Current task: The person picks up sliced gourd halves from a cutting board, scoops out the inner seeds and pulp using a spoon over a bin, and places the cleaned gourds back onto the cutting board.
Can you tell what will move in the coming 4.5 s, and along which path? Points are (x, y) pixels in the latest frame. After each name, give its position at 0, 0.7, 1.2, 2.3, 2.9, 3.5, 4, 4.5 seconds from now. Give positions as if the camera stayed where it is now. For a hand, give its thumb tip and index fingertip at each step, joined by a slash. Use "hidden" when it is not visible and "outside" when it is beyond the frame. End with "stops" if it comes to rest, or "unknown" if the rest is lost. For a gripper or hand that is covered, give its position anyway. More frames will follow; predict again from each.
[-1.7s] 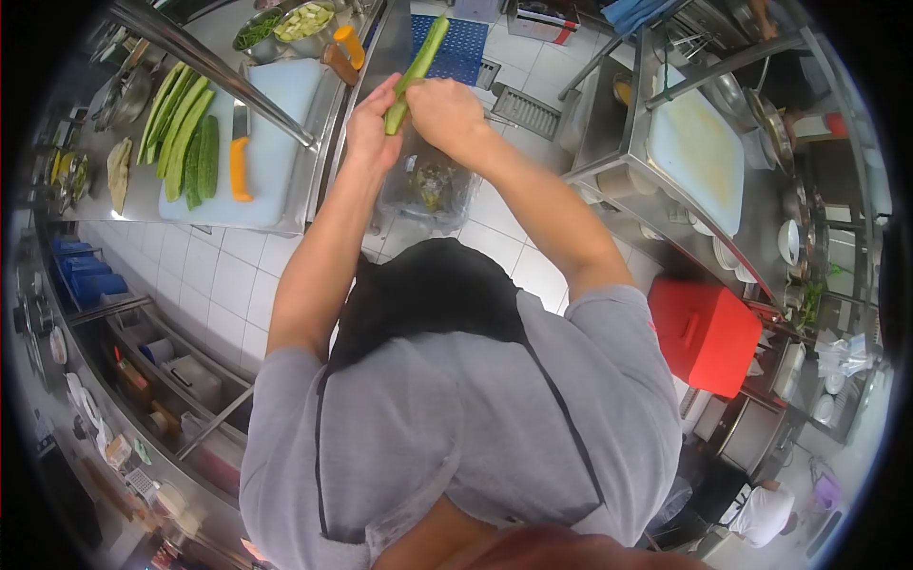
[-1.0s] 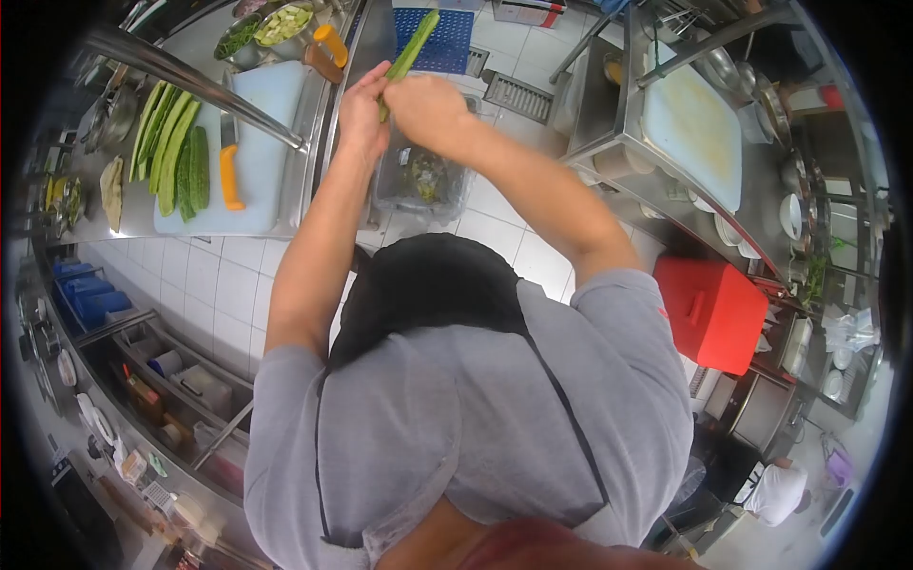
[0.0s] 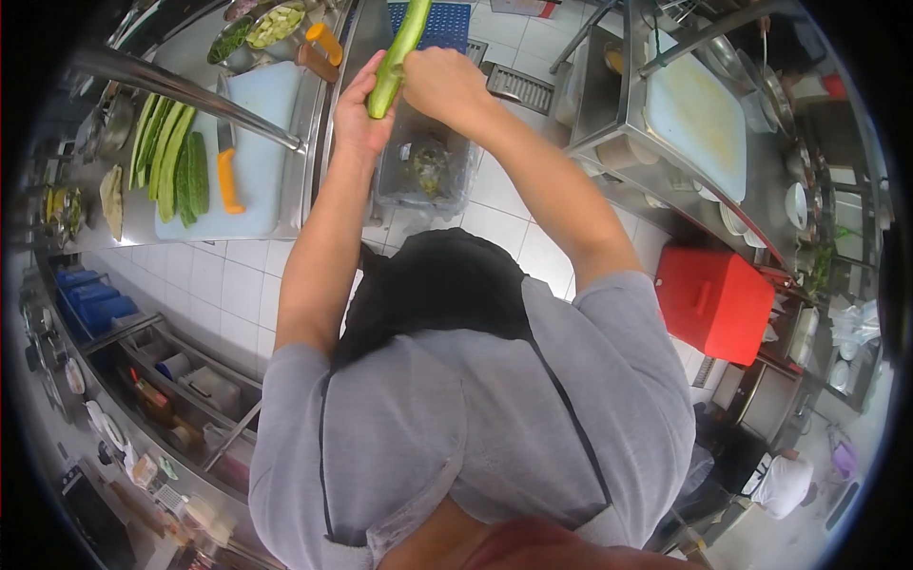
long green gourd half: (399, 54) (390, 55) (401, 53) (404, 73) (403, 71) (339, 117) (259, 180) (162, 184)
metal spoon: (398, 73) (434, 84) (411, 43) hidden (393, 101) (440, 118) (440, 129) (429, 139)
left hand: (367, 75)/(379, 54) (350, 81)/(371, 66) (378, 77)/(386, 58) (409, 76)/(402, 49) (387, 73)/(394, 55) (320, 120)/(335, 96) (227, 208)/(265, 166) (151, 187)/(161, 175)
right hand: (414, 80)/(420, 80) (441, 84)/(454, 88) (429, 56)/(432, 52) (440, 48)/(439, 42) (418, 107)/(420, 102) (425, 120)/(445, 122) (426, 142)/(451, 131) (416, 149)/(437, 139)

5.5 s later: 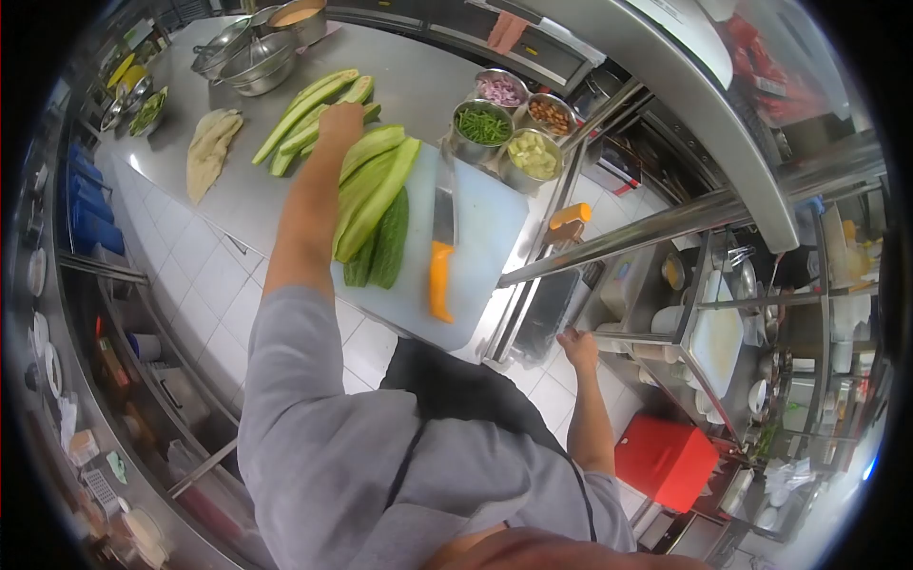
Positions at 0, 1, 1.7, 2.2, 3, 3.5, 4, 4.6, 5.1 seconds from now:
shorter green gourd half: (338, 131) (545, 343) (604, 308) (611, 305) (607, 324) (591, 311) (586, 303) (594, 285) (599, 265)
metal spoon: (569, 331) (579, 297) (634, 274) (630, 269) (621, 284) (606, 285) (600, 286) (596, 296) (592, 304)
left hand: (356, 120)/(353, 119) (544, 327)/(550, 310) (613, 283)/(615, 286) (627, 286)/(615, 265) (620, 296)/(619, 283) (603, 295)/(605, 294) (586, 309)/(578, 284) (596, 281)/(588, 265) (595, 271)/(589, 246)
right hand: (558, 337)/(571, 336) (573, 304)/(576, 302) (641, 285)/(639, 279) (635, 273)/(637, 265) (624, 295)/(623, 292) (609, 299)/(607, 290) (604, 292)/(602, 284) (595, 305)/(594, 300) (591, 314)/(591, 305)

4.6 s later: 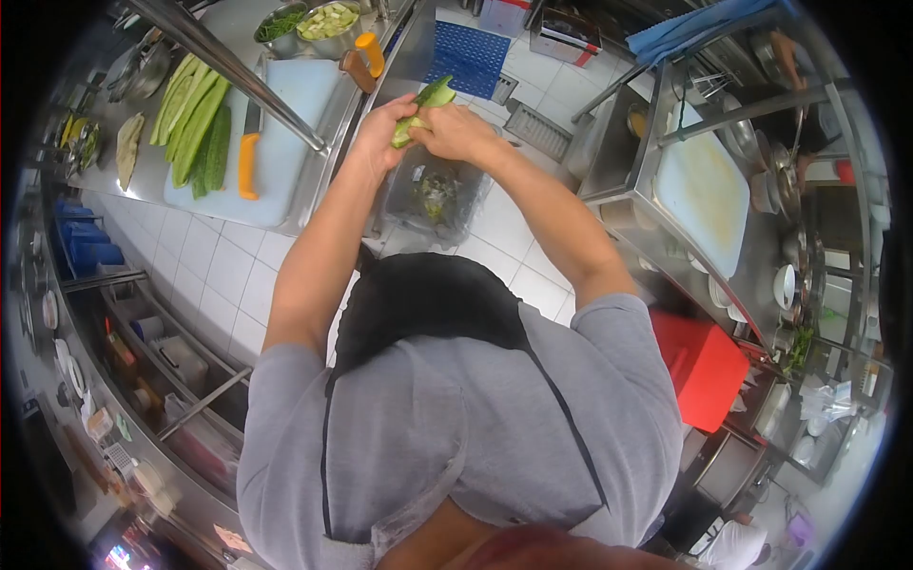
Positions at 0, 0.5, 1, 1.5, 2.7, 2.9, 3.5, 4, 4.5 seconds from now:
shorter green gourd half: (422, 113) (407, 86) (409, 92) (438, 83) (454, 88) (452, 88) (452, 97) (445, 90) (455, 96)
metal spoon: (438, 128) (442, 140) (463, 97) (452, 115) (454, 103) (452, 114) (445, 145) (461, 116) hidden
left hand: (413, 105)/(417, 96) (397, 92)/(394, 72) (394, 95)/(399, 78) (423, 81)/(429, 67) (443, 92)/(442, 75) (441, 94)/(441, 77) (439, 103)/(439, 87) (429, 97)/(432, 77) (446, 99)/(447, 80)
right hand: (417, 133)/(429, 130) (438, 151)/(447, 143) (478, 108)/(480, 104) (442, 122)/(446, 112) (465, 104)/(468, 102) (460, 124)/(461, 123) (454, 157)/(455, 147) (465, 121)/(475, 125) (484, 88)/(486, 87)

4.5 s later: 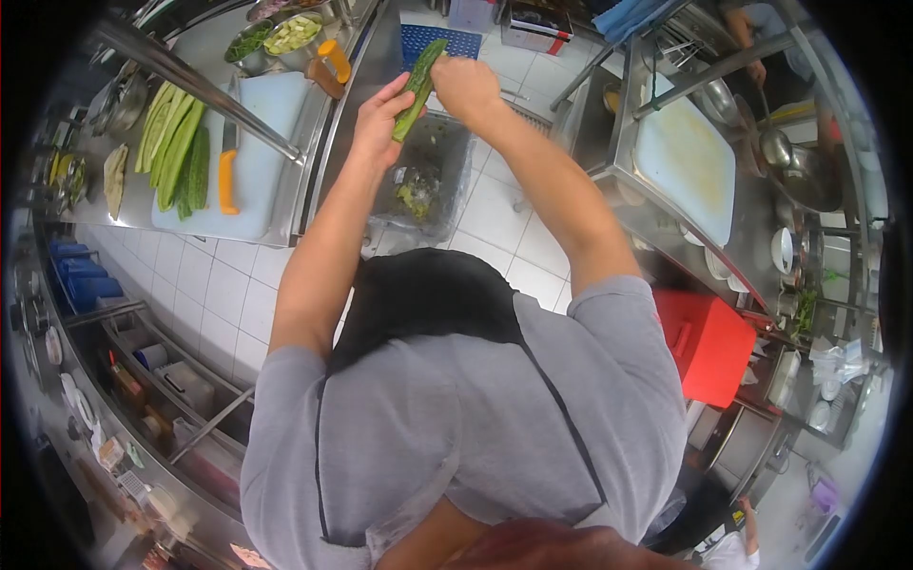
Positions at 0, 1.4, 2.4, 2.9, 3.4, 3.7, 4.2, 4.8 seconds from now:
shorter green gourd half: (418, 90) (373, 86) (400, 131) (410, 123) (410, 123) (412, 119) (414, 105) (421, 102)
metal spoon: hidden (443, 125) (442, 92) (433, 104) (429, 120) hidden hidden hidden
left hand: (409, 94)/(410, 76) (348, 78)/(376, 61) (392, 117)/(415, 100) (411, 113)/(420, 90) (398, 114)/(414, 97) (398, 116)/(419, 98) (403, 102)/(410, 86) (404, 103)/(411, 88)
right hand: (446, 79)/(448, 78) (439, 127)/(439, 137) (463, 108)/(464, 100) (442, 109)/(447, 107) (442, 130)/(445, 127) (444, 106)/(453, 96) (424, 122)/(428, 118) (418, 153)/(423, 150)

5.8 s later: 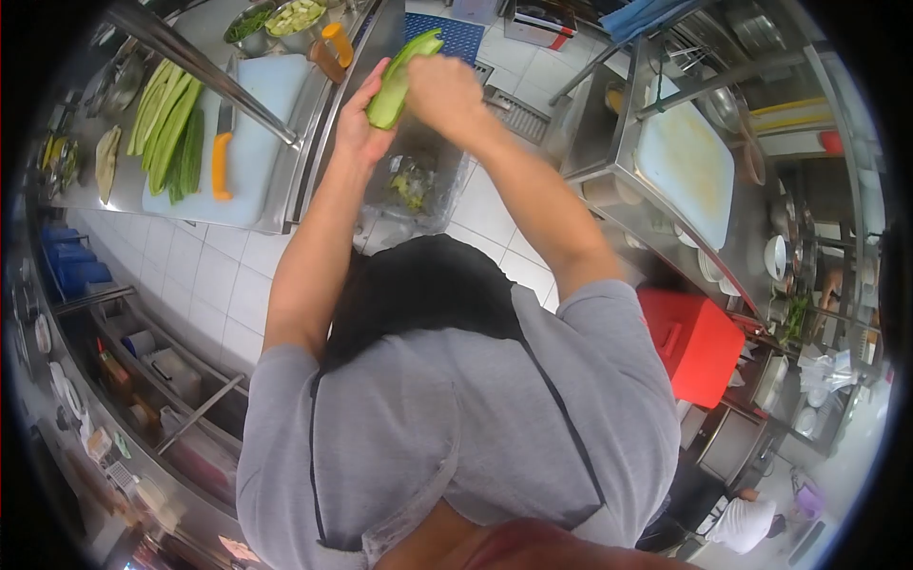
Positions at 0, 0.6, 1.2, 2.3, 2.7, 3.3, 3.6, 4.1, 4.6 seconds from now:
shorter green gourd half: (402, 78) (403, 74) (409, 86) (403, 91) (408, 95) (407, 77) (405, 79) (379, 78) (390, 71)
metal spoon: (422, 80) (396, 106) hidden hidden hidden (405, 125) (404, 131) (437, 143) (413, 135)
left hand: (373, 80)/(388, 62) (375, 75)/(391, 58) (389, 87)/(401, 71) (391, 85)/(398, 71) (394, 80)/(409, 74) (388, 70)/(414, 65) (391, 73)/(411, 65) (345, 74)/(388, 57) (354, 61)/(390, 53)
right hand: (417, 83)/(422, 79) (401, 114)/(405, 107) (411, 117)/(412, 115) (419, 98)/(421, 98) (424, 111)/(425, 104) (423, 130)/(422, 128) (421, 135)/(426, 133) (430, 147)/(448, 148) (436, 151)/(437, 140)

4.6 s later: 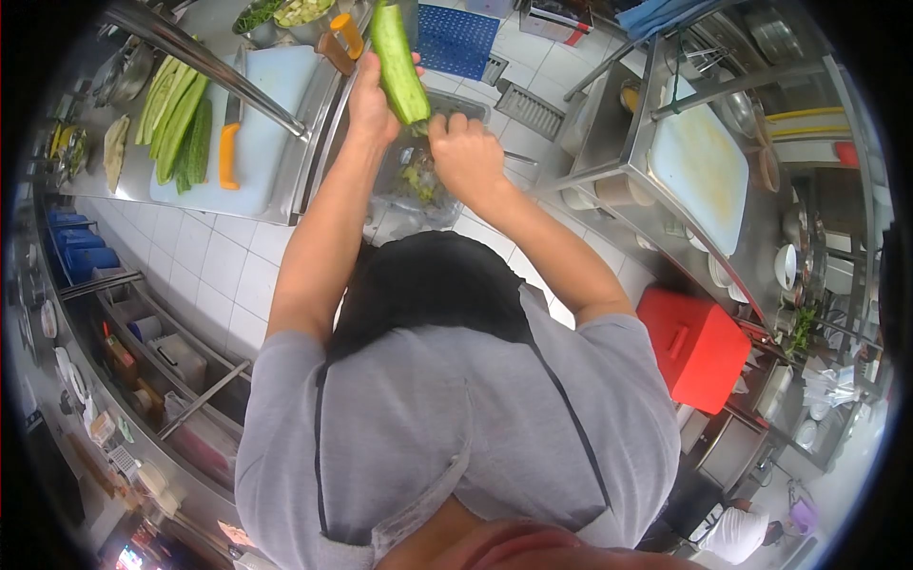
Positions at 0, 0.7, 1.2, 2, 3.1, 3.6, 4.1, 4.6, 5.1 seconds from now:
shorter green gourd half: (399, 64) (394, 97) (401, 118) (395, 138) (388, 149) (407, 147) (410, 138) (390, 169) (197, 194)
metal spoon: (422, 130) (464, 97) (444, 74) (432, 99) (461, 88) (437, 117) (445, 115) (444, 86) (436, 140)
left hand: (363, 53)/(400, 45) (365, 75)/(400, 73) (412, 124)/(404, 81) (408, 143)/(410, 105) (393, 150)/(405, 116) (416, 155)/(423, 101) (418, 147)/(425, 95) (396, 170)/(411, 115) (195, 187)/(193, 148)
right hand: (445, 146)/(446, 135) (464, 98)/(475, 104) (449, 85)/(463, 88) (449, 114)/(456, 117) (460, 97)/(469, 103) (441, 126)/(447, 132) (453, 127)/(457, 127) (432, 114)/(433, 110) (428, 162)/(445, 163)

